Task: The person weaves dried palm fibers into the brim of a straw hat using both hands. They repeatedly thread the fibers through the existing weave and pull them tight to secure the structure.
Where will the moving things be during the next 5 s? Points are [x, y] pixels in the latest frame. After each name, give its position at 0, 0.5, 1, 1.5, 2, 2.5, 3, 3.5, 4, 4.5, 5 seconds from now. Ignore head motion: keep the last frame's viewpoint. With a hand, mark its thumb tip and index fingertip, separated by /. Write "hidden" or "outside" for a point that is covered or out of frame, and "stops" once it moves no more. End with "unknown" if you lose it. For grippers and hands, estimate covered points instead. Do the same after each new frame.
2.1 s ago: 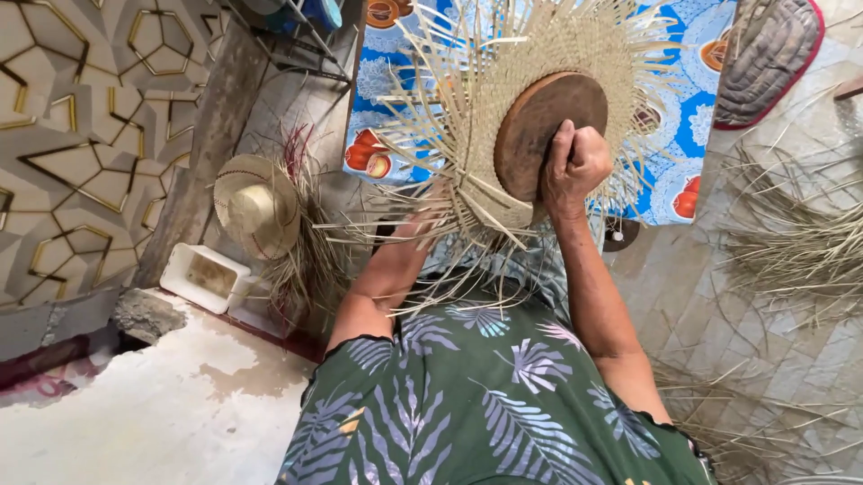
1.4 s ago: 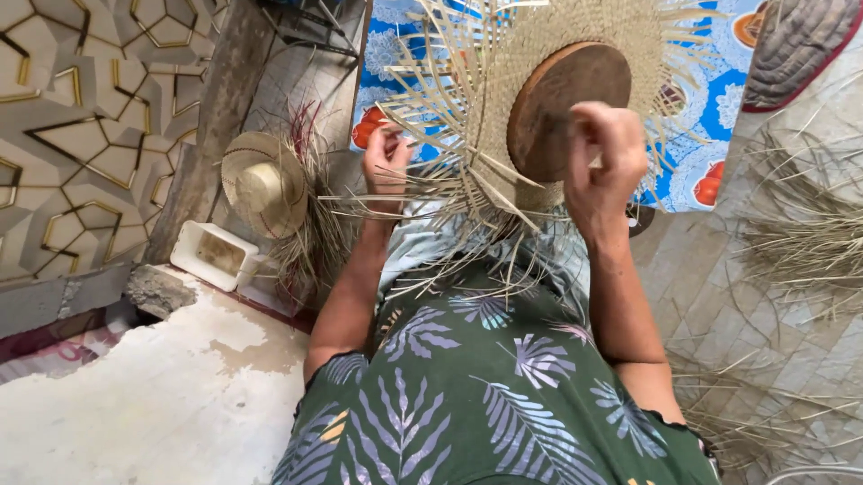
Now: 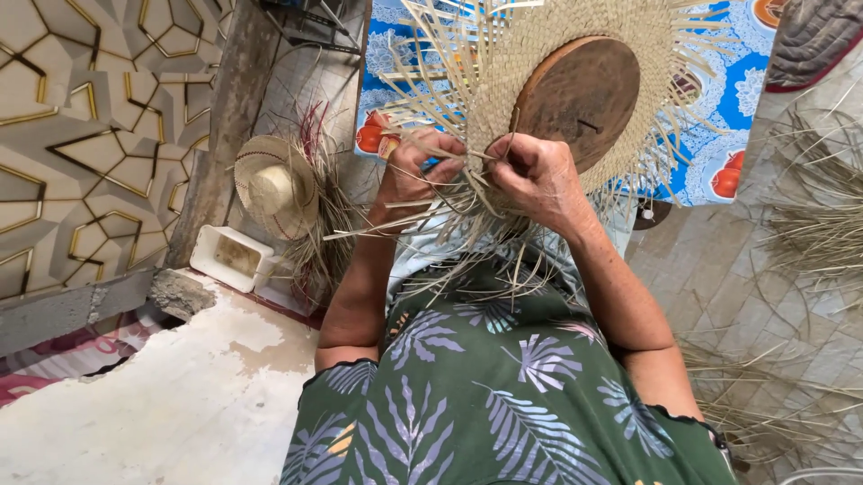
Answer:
right hand: [493, 169]/[491, 164] [493, 172]/[492, 167] [529, 122]/[506, 132] [475, 173]/[471, 169] [477, 170]/[480, 168] [477, 189]/[485, 167] [491, 170]/[487, 163] [494, 180]/[484, 179] [488, 166]/[472, 155] [488, 168]/[482, 167] [484, 165]/[488, 164]

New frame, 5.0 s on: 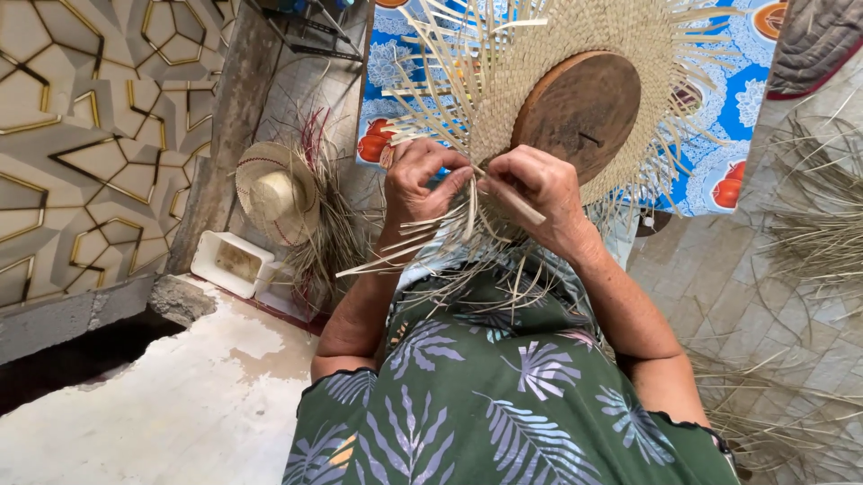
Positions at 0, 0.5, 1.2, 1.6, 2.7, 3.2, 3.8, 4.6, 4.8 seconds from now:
right hand: [484, 177]/[488, 177] [496, 196]/[483, 199] [503, 194]/[490, 197] [493, 181]/[485, 172] [478, 145]/[477, 146] [490, 151]/[488, 151] [483, 148]/[475, 151] [460, 155]/[463, 150] [465, 148]/[469, 143]

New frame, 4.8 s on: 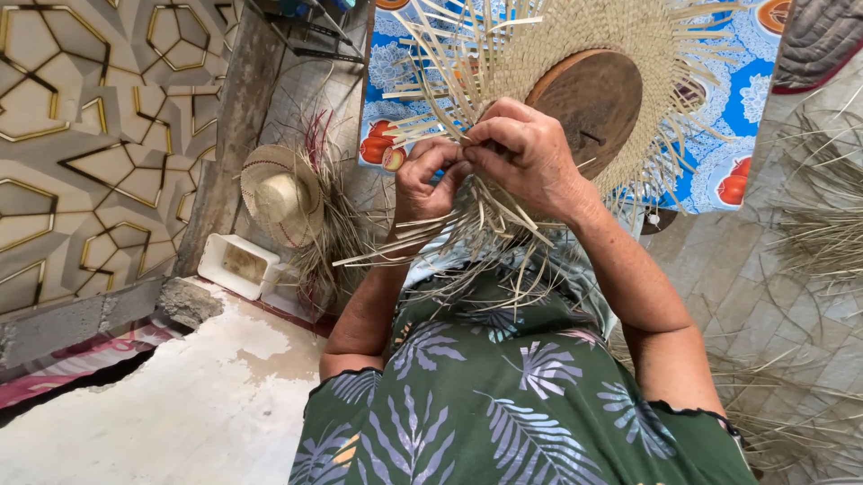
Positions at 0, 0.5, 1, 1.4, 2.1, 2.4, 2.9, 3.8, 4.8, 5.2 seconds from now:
left hand: [468, 160]/[469, 159] [471, 159]/[465, 155] [484, 162]/[467, 154] [466, 156]/[465, 155] [451, 145]/[457, 147] [464, 153]/[464, 155] [473, 162]/[468, 157] stops
right hand: [464, 149]/[468, 144] [480, 149]/[490, 144] [477, 143]/[496, 143] [475, 146]/[497, 145] [488, 124]/[509, 128] [487, 125]/[507, 131] [488, 127]/[508, 131] [487, 126]/[508, 130] [486, 140]/[492, 137] [477, 150]/[478, 145]

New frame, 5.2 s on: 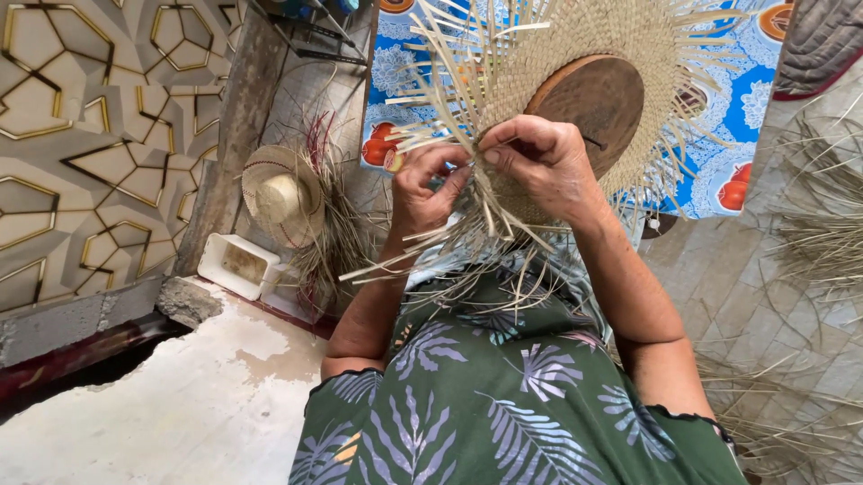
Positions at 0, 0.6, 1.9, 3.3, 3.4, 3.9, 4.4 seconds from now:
left hand: [474, 169]/[470, 161] [475, 169]/[471, 160] [471, 165]/[466, 161] [480, 162]/[470, 160] [478, 158]/[469, 162] [470, 150]/[465, 163] [469, 153]/[466, 165]
right hand: [480, 152]/[481, 147] [471, 161]/[475, 154] [493, 144]/[498, 141] [493, 142]/[499, 137] stops

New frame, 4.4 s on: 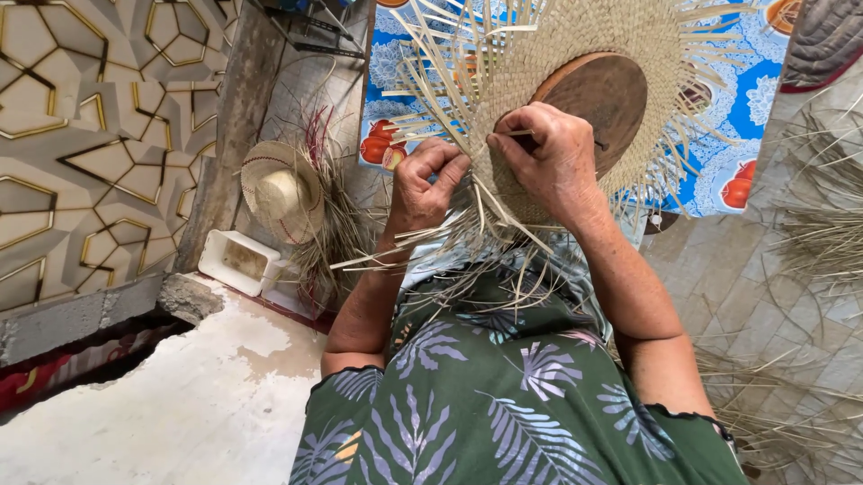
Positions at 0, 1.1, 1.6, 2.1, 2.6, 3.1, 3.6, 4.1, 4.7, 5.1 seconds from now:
left hand: [467, 155]/[464, 167] [467, 157]/[465, 164] [469, 166]/[465, 167] [467, 158]/[459, 170] [466, 158]/[464, 166] [467, 156]/[465, 166] [460, 153]/[463, 166] [474, 160]/[472, 156] [476, 157]/[470, 155] [478, 150]/[468, 148]
right hand: [494, 138]/[501, 135] [492, 140]/[482, 135] [472, 141]/[485, 148] [483, 141]/[487, 140] [468, 152]/[465, 148] [480, 170]/[487, 176] [481, 171]/[485, 174] [477, 166]/[478, 170] [474, 166]/[473, 127] [473, 160]/[469, 150]

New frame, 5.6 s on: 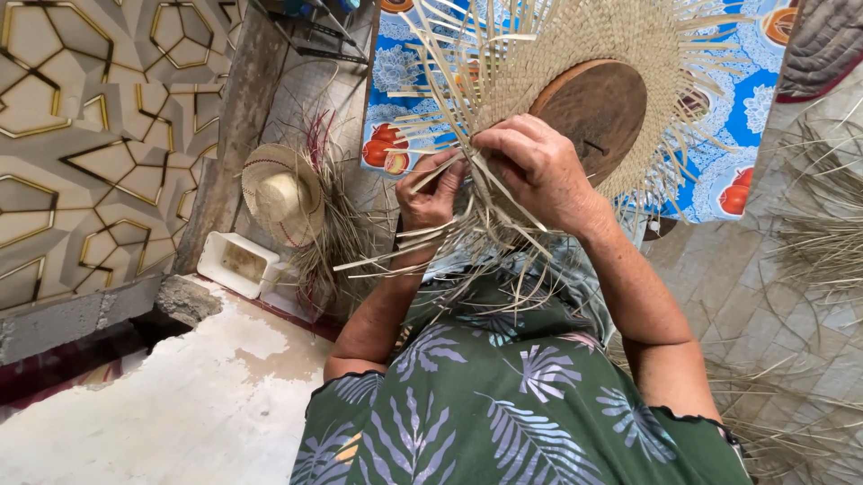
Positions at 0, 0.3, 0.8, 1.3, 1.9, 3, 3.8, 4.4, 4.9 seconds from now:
left hand: [467, 159]/[458, 151] [471, 161]/[460, 152] [474, 164]/[464, 155] [468, 166]/[459, 156] [478, 173]/[469, 162] [465, 153]/[462, 159] [453, 149]/[458, 147] [467, 160]/[466, 163] [474, 156]/[463, 169]
right hand: [488, 154]/[477, 147] [491, 149]/[480, 145] [481, 148]/[474, 150] [466, 146]/[476, 140] [467, 145]/[481, 137] [479, 148]/[492, 142] stops

